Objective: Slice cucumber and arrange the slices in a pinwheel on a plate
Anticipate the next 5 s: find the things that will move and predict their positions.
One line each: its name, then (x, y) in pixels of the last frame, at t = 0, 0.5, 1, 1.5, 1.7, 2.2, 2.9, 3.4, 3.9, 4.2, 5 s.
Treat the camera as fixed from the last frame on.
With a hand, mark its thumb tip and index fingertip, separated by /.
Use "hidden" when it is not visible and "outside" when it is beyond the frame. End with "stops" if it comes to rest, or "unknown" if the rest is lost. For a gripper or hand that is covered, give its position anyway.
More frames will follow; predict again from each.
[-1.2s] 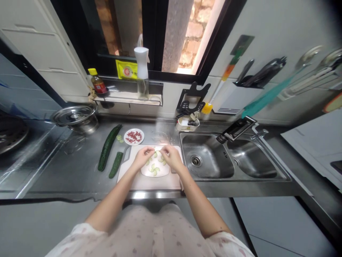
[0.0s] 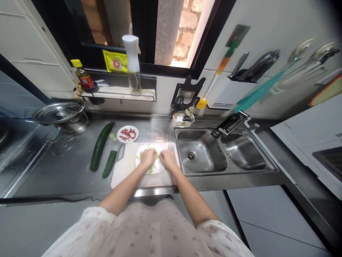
left hand: (155, 154)/(155, 155) (157, 155)/(156, 156) (155, 153)/(156, 154) (158, 155)/(156, 155) (158, 155)/(156, 154) (156, 154)/(156, 154) (130, 141)/(129, 140) (129, 136)/(128, 136) (132, 136)/(132, 134) (131, 137)/(133, 136) (137, 137)/(137, 138)

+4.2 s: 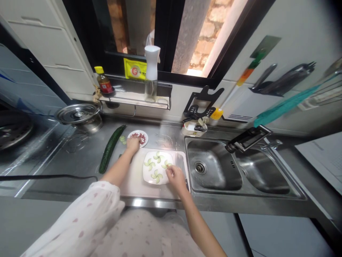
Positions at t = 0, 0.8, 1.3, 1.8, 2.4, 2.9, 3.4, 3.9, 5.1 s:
left hand: (140, 142)/(142, 141) (146, 144)/(146, 144) (154, 154)/(153, 154) (155, 158)/(154, 158) (157, 163)/(156, 163) (153, 171)/(153, 169) (153, 173)/(154, 173) (155, 174)/(154, 175) (151, 168)/(153, 167)
right hand: (168, 169)/(167, 170) (164, 166)/(164, 169) (160, 156)/(158, 157) (158, 158)/(158, 159) (160, 163)/(159, 165) (160, 173)/(161, 175) (158, 175)/(159, 178) (158, 175)/(158, 177) (161, 173)/(160, 174)

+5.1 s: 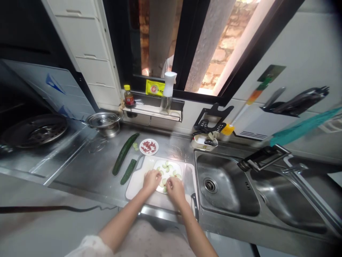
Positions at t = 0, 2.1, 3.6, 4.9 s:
left hand: (160, 176)/(161, 176) (149, 152)/(149, 153) unknown
right hand: (169, 182)/(167, 184) (173, 182)/(171, 184) (174, 183)/(172, 186) (163, 163)/(163, 166)

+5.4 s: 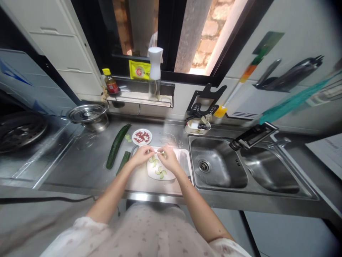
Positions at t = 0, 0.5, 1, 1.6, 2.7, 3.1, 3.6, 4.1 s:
left hand: (155, 152)/(153, 155) (155, 153)/(153, 157) (153, 155)/(153, 157) (149, 158)/(149, 157) (152, 159)/(151, 159) stops
right hand: (159, 153)/(158, 152) (157, 155)/(156, 155) (156, 156)/(156, 157) (157, 160)/(157, 161) (156, 159)/(156, 161) (158, 158)/(158, 160) stops

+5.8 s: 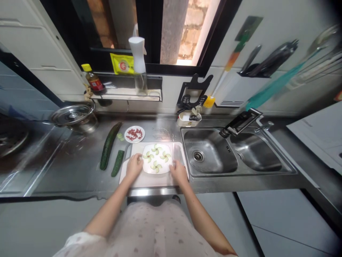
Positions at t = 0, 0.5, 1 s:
left hand: (141, 161)/(142, 156) (144, 167)/(143, 162) (146, 167)/(143, 161)

